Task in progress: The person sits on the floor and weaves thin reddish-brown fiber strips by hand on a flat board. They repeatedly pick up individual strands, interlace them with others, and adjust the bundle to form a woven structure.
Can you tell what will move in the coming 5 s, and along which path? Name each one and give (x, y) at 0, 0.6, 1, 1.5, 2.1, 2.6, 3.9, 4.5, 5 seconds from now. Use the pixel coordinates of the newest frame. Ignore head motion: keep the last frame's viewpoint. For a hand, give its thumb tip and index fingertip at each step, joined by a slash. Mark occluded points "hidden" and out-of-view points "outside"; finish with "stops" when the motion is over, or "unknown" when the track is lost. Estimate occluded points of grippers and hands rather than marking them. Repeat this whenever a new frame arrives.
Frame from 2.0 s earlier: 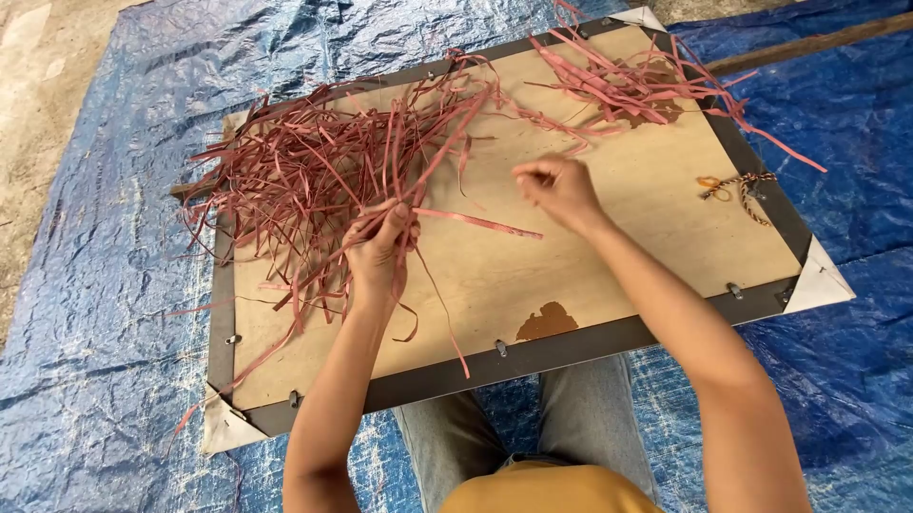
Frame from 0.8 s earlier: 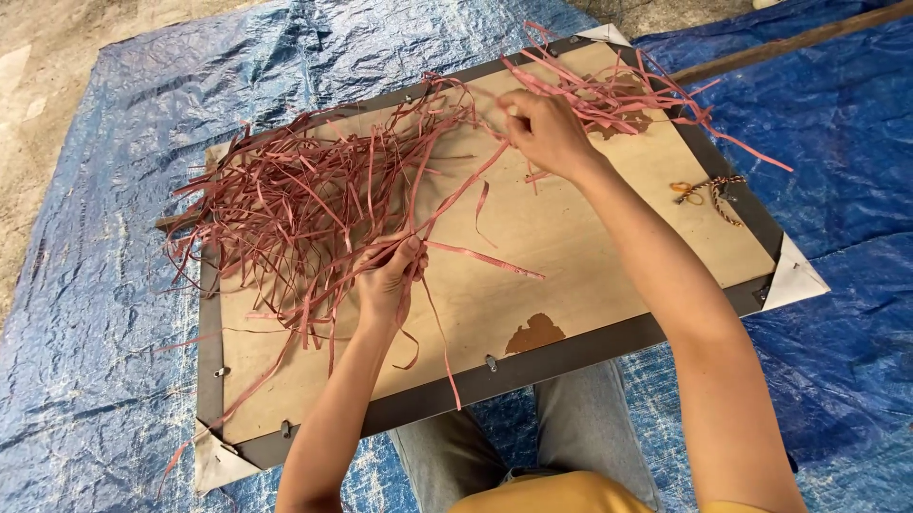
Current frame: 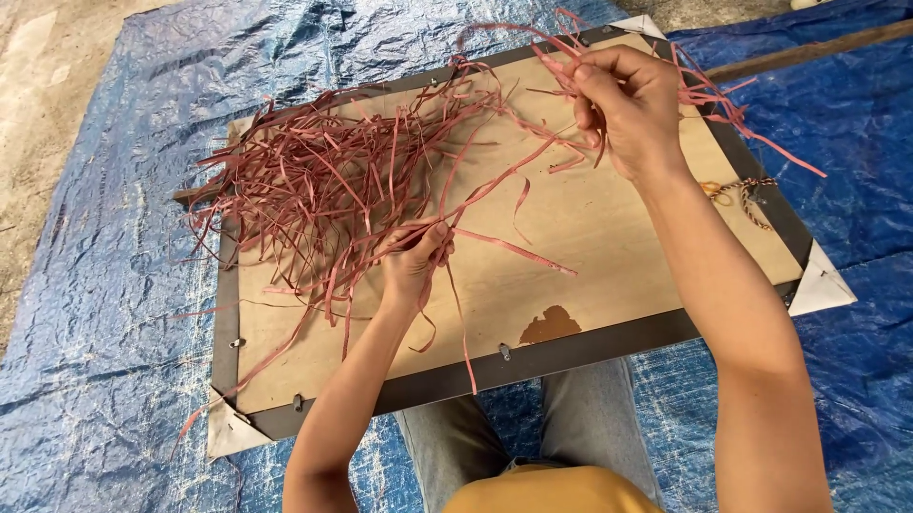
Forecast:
bundle of interlaced reddish fiber strips: (441, 224) (443, 224) (446, 225) (459, 231) stops
single reddish fiber strand: (578, 60) (499, 186) (556, 214) hidden hidden hidden (499, 271) (522, 153) (473, 210)
left hand: (444, 225)/(447, 223) (447, 221)/(445, 218) (452, 227)/(448, 222) (460, 231)/(457, 227) (467, 234)/(460, 232) (464, 234)/(458, 234) (454, 232)/(448, 236) (460, 233)/(455, 235) (463, 235)/(460, 234)
right hand: (575, 73)/(571, 81) (519, 184)/(501, 187) (529, 196)/(543, 200) (459, 225)/(467, 228) (462, 227)/(474, 232) (487, 214)/(487, 215) (487, 253)/(472, 263) (518, 138)/(512, 137) (475, 218)/(469, 214)

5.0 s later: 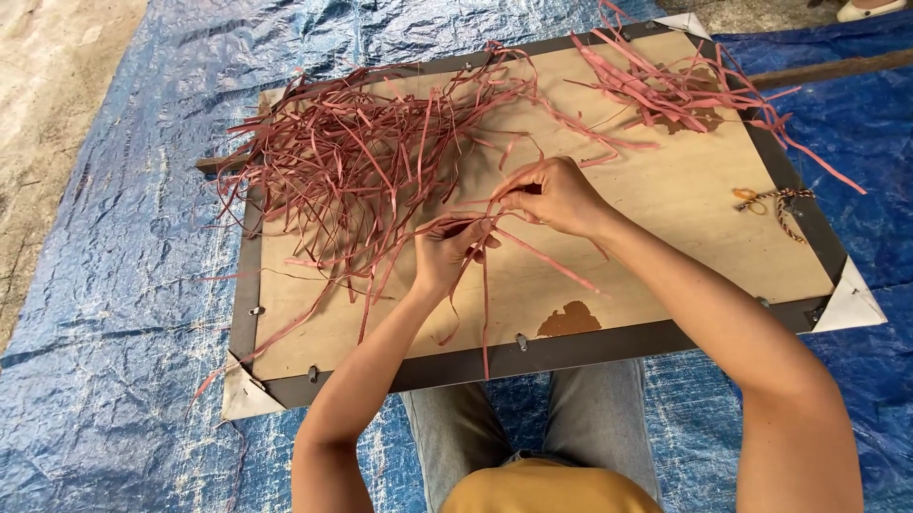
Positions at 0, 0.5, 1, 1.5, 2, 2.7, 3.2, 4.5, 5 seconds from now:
right hand: (503, 204)/(497, 200) (506, 212)/(495, 207) (501, 219)/(489, 212) (504, 223)/(490, 219) (501, 234)/(497, 227) (495, 229)/(500, 224) (498, 223)/(495, 220) (492, 222)/(495, 221) (491, 227)/(488, 219)

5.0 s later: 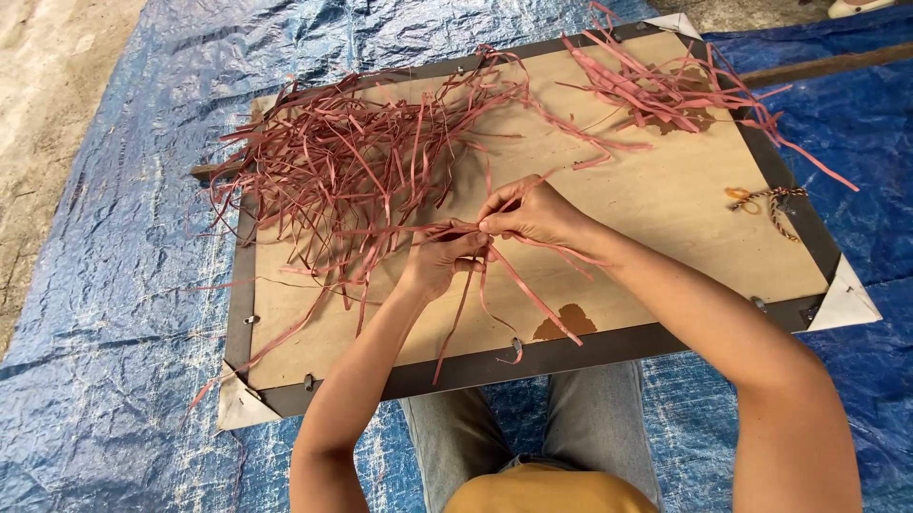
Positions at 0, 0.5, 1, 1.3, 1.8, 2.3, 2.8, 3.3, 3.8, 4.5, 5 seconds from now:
right hand: (483, 230)/(480, 222) (485, 235)/(483, 220) (483, 235)/(479, 223) (485, 234)/(480, 220) (487, 232)/(485, 214) (494, 235)/(485, 220) (499, 218)/(478, 221) (507, 221)/(484, 227) (509, 222)/(487, 228) (506, 230)/(489, 235) (504, 232)/(486, 237)

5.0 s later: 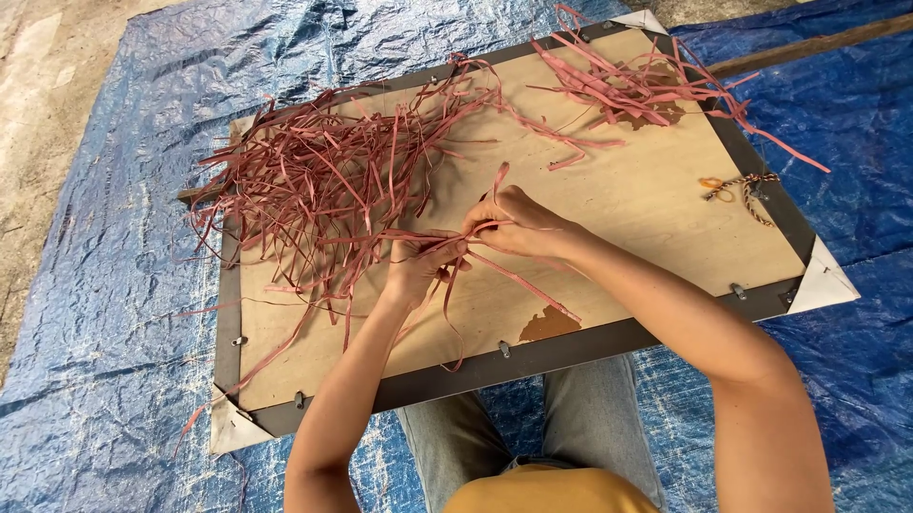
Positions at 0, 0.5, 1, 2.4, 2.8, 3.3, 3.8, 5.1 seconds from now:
bundle of interlaced reddish fiber strips: (462, 239) (458, 232) (455, 229) (447, 231) (426, 222) (432, 222) (444, 228) (463, 236)
single reddish fiber strand: hidden hidden hidden (503, 202) (560, 160) (511, 201) (477, 218) hidden
left hand: (469, 244)/(464, 240) (461, 239)/(457, 235) (458, 238)/(453, 235) (450, 235)/(446, 235) (433, 220)/(427, 216) (442, 222)/(434, 217) (454, 229)/(448, 228) (470, 236)/(465, 237)
right hand: (482, 237)/(465, 242) (463, 233)/(464, 227) (459, 238)/(461, 226) (495, 195)/(495, 193) (554, 139)/(555, 147) (506, 204)/(508, 194) (483, 224)/(468, 214) (465, 218)/(465, 220)

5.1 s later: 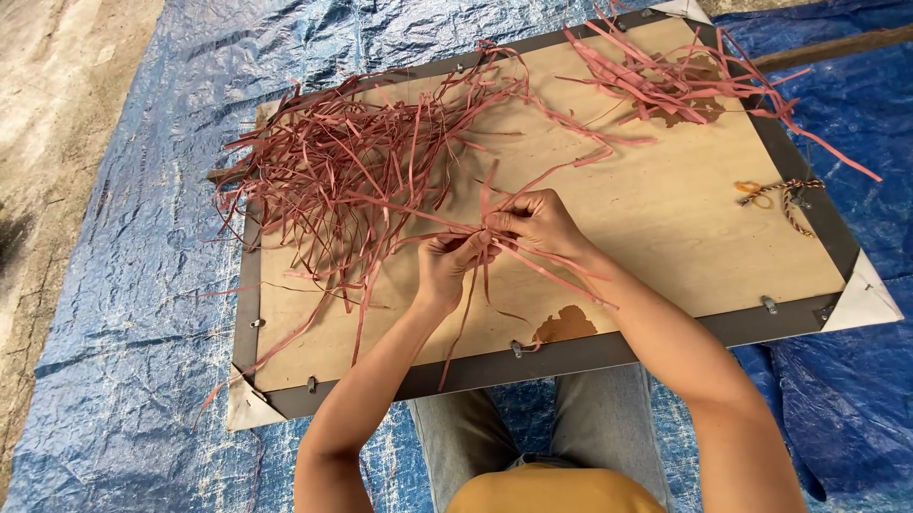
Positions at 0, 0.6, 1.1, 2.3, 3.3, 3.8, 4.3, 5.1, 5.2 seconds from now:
left hand: (491, 233)/(486, 233) (491, 232)/(484, 237) (492, 234)/(484, 236) (472, 222)/(468, 221) (476, 222)/(473, 228) (484, 229)/(482, 227) (479, 227)/(478, 226) (485, 233)/(478, 237) (484, 233)/(476, 238)
right hand: (487, 214)/(487, 215) (494, 238)/(491, 228) (496, 233)/(493, 230) (484, 224)/(481, 224) (485, 220)/(481, 223) (506, 209)/(505, 215) (503, 209)/(500, 212) (480, 218)/(485, 226) (480, 217)/(487, 223)

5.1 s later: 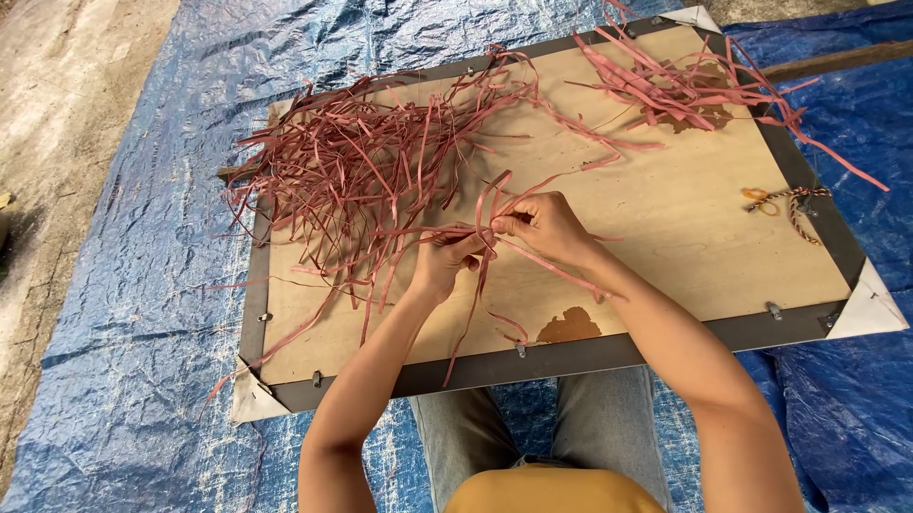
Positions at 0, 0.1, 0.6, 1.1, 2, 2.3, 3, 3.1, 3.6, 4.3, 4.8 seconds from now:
bundle of interlaced reddish fiber strips: (486, 234) (486, 233) (488, 234) (488, 237) (482, 233) (479, 229) (475, 230) (480, 226) (476, 222) stops
single reddish fiber strand: hidden hidden hidden hidden (575, 170) (623, 147) (502, 168) (482, 194) (477, 203) (470, 216) (469, 215)
left hand: (494, 233)/(487, 237) (493, 233)/(484, 238) (492, 237)/(485, 240) (493, 236)/(488, 240) (484, 230)/(484, 226) (480, 229)/(479, 234) (479, 225)/(476, 227) (479, 224)/(477, 227) (477, 222)/(475, 225) (473, 219)/(470, 226) (468, 218)/(467, 220)
right hand: (489, 218)/(494, 226) (489, 218)/(496, 224) (488, 216)/(488, 218) (495, 209)/(493, 209) (585, 151)/(588, 155) (623, 107)/(623, 108) (486, 182)/(490, 181) (472, 202)/(475, 200) (474, 193)/(477, 192) (537, 230)/(535, 231) (552, 213)/(545, 209)

